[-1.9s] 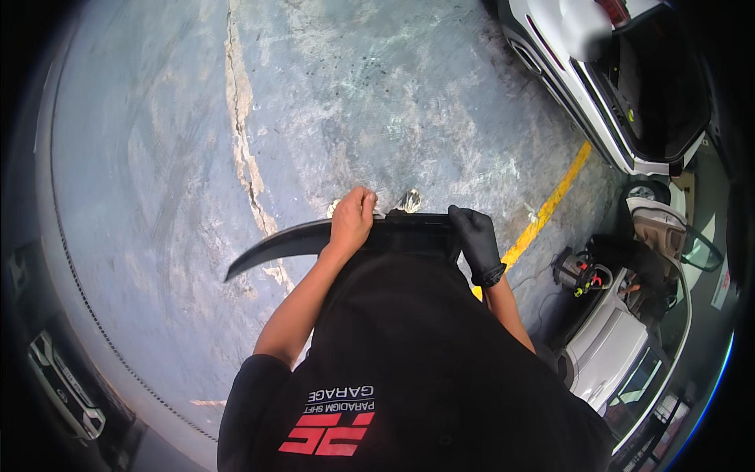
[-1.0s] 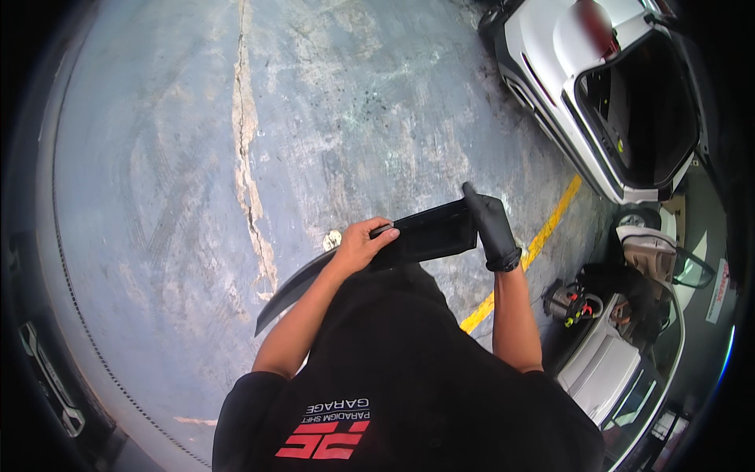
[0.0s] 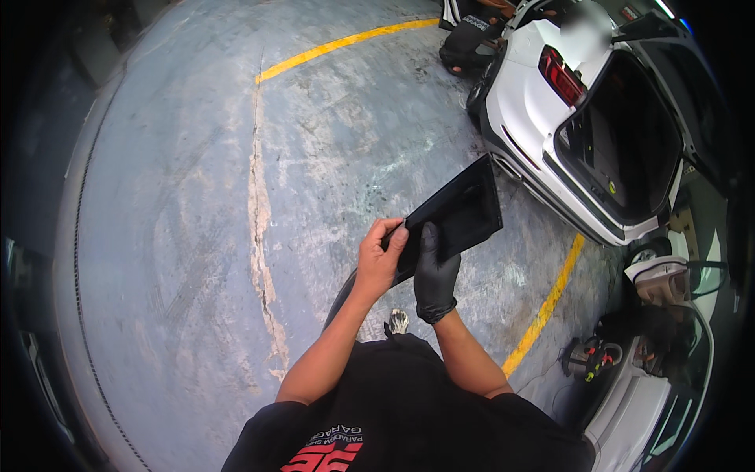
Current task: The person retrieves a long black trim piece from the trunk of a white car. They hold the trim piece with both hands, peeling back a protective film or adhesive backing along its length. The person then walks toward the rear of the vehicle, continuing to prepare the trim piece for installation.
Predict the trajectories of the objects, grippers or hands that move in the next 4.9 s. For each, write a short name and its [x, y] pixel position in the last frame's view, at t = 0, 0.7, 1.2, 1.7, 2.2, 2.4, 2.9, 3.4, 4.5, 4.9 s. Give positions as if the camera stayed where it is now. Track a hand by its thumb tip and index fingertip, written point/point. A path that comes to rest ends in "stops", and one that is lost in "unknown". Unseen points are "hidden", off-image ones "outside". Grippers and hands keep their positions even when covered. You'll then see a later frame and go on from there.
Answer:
long black trim piece: [408, 253] [442, 252] [461, 247] [469, 246] [472, 253] [475, 253] [469, 259] [471, 258] [469, 261] [467, 264]
left hand: [399, 226]/[404, 230] [425, 219]/[430, 232] [447, 218]/[447, 235] [456, 225]/[455, 240] [457, 229]/[456, 237] [462, 232]/[461, 241] [459, 238]/[459, 245] [454, 236]/[458, 242] [455, 237]/[453, 250] [450, 240]/[450, 254]
right hand: [431, 227]/[420, 226] [464, 224]/[453, 228] [480, 216]/[470, 221] [489, 216]/[477, 224] [495, 219]/[482, 226] [498, 219]/[484, 228] [496, 221]/[482, 228] [498, 220]/[483, 228] [495, 224]/[482, 234] [494, 224]/[480, 234]

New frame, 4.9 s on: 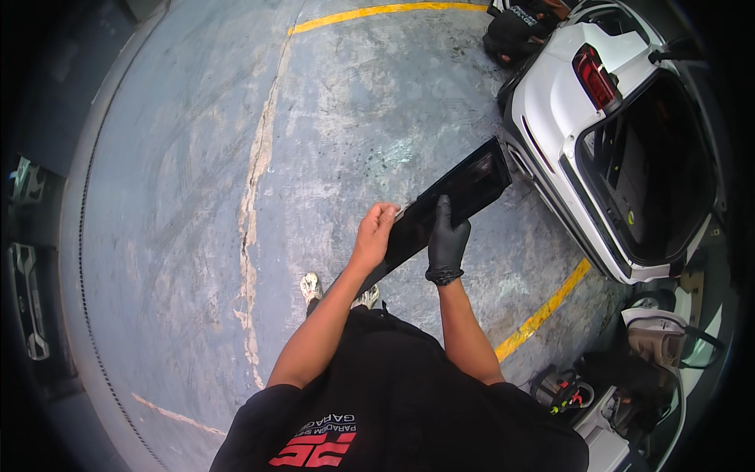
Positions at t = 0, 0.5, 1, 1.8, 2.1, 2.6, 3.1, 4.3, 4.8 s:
long black trim piece: [406, 237] [404, 233] [405, 236] [398, 254] [402, 250] [391, 266] [366, 241] [361, 223] [366, 222]
left hand: [393, 205]/[394, 221] [393, 205]/[392, 222] [396, 210]/[399, 220] [380, 234]/[381, 223] [398, 226]/[397, 230] [326, 137]/[332, 142] [298, 185]/[289, 181] [367, 195]/[367, 205] [369, 200]/[364, 214]
right hand: [444, 196]/[429, 206] [442, 192]/[427, 202] [443, 194]/[431, 205] [444, 213]/[432, 214] [441, 215]/[428, 215] [422, 242]/[413, 239] [424, 215]/[424, 210] [408, 218]/[405, 216] [410, 214]/[409, 214]

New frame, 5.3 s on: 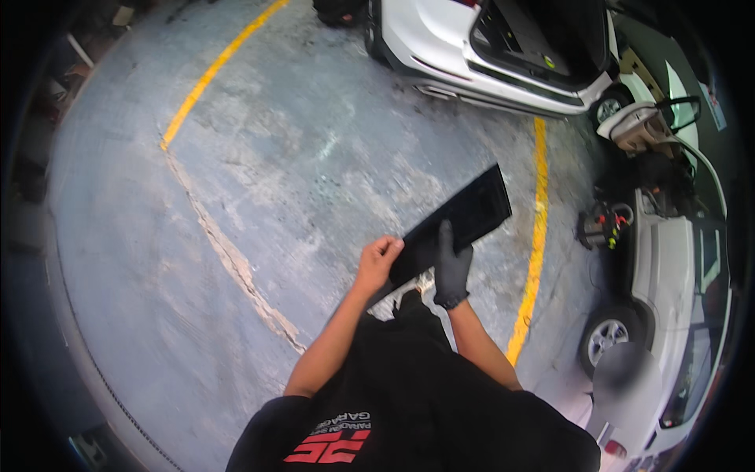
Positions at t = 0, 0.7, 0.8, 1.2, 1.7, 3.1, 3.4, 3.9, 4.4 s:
left hand: [400, 243]/[402, 254] [400, 244]/[401, 251] [396, 243]/[398, 252] [376, 239]/[384, 252] [364, 237]/[358, 244] [392, 256]/[388, 260] [381, 242]/[389, 249] [393, 245]/[393, 256] [391, 246]/[397, 255]
right hand: [447, 226]/[438, 228] [444, 219]/[433, 224] [441, 218]/[431, 225] [450, 220]/[440, 224] [448, 222]/[444, 218] [445, 225]/[441, 219] [452, 225]/[447, 224] [458, 224]/[451, 224] [460, 228]/[454, 227]

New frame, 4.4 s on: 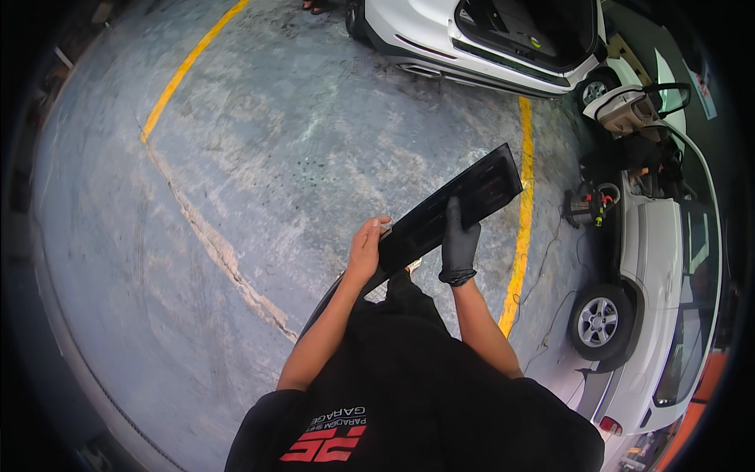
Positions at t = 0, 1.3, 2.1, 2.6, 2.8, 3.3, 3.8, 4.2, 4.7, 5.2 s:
long black trim piece: [403, 242] [407, 246] [417, 168] [421, 136] [423, 140] [430, 123] [424, 123] [420, 132] [415, 139] [423, 138]
left hand: [382, 221]/[388, 231] [393, 228]/[391, 242] [406, 144]/[391, 162] [396, 127]/[390, 134] [391, 133]/[390, 130] [402, 113]/[397, 120] [386, 113]/[388, 108] [379, 121]/[383, 115] [374, 128]/[380, 131] [396, 128]/[393, 139]
right hand: [455, 199]/[447, 199] [459, 197]/[450, 201] [435, 166]/[425, 166] [432, 143]/[422, 148] [442, 140]/[430, 142] [439, 127]/[428, 130] [430, 133]/[420, 133] [427, 143]/[419, 140] [430, 142]/[420, 141] [439, 139]/[430, 141]

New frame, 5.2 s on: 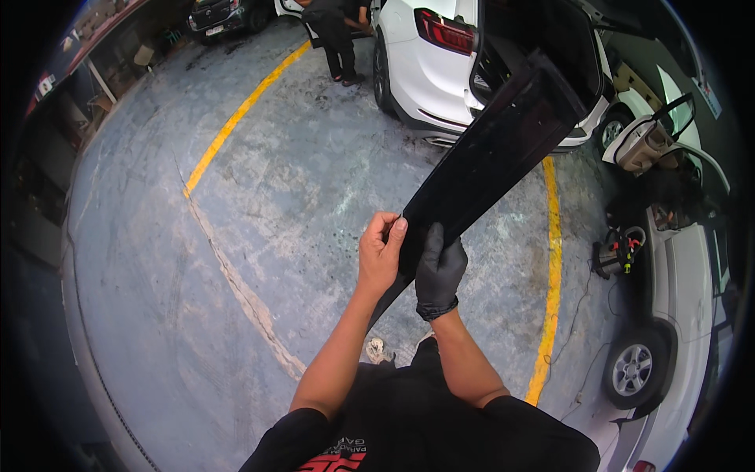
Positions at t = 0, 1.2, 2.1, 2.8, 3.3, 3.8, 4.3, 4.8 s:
long black trim piece: [425, 225] [356, 284] [352, 309] [362, 311] [362, 309] [364, 306] [366, 312] [366, 315]
left hand: [402, 219]/[401, 227] [339, 285]/[333, 275] [352, 306]/[339, 289] [370, 310]/[365, 299] [370, 306]/[367, 298] [369, 307]/[361, 295] [374, 313]/[368, 301] [375, 316]/[367, 303]
right hand: [436, 227]/[430, 228] [423, 286]/[407, 295] [422, 316]/[420, 317] [424, 318]/[423, 325] [423, 321]/[422, 325] [435, 315]/[439, 313] [467, 281]/[468, 272] [427, 332]/[427, 330]

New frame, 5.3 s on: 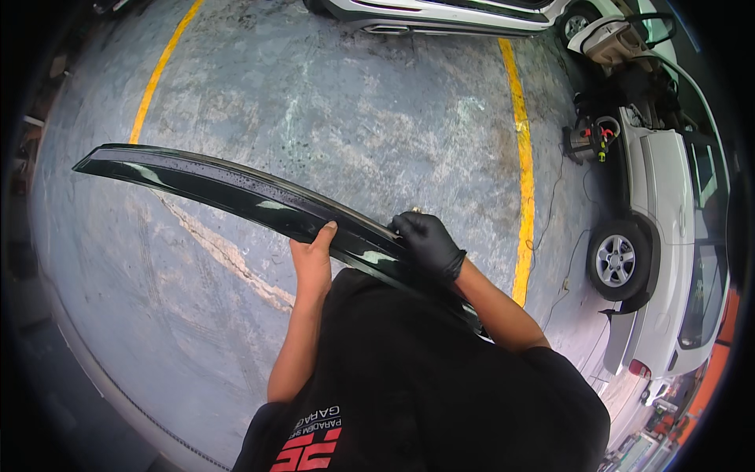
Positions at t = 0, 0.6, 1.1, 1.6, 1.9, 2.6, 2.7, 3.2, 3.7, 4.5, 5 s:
long black trim piece: [321, 224] [322, 219] [324, 219] [324, 221] [325, 224] [322, 223] [327, 224] [326, 228] [343, 231] [432, 272] [444, 305]
left hand: [332, 223]/[320, 209] [335, 221]/[322, 206] [339, 221]/[333, 212] [340, 225]/[334, 215] [337, 225]/[330, 215] [337, 228]/[333, 216] [341, 229]/[337, 218] [341, 230]/[335, 219] [361, 235]/[355, 224] [444, 277]/[437, 262] [463, 311]/[455, 296]
right hand: [392, 227]/[391, 232] [392, 226]/[389, 231] [392, 229]/[389, 232] [393, 232]/[392, 235] [397, 225]/[393, 232] [400, 229]/[399, 223] [408, 215]/[405, 207] [402, 241]/[397, 236] [414, 244]/[411, 247] [484, 281]/[477, 286] [485, 306]/[482, 310]

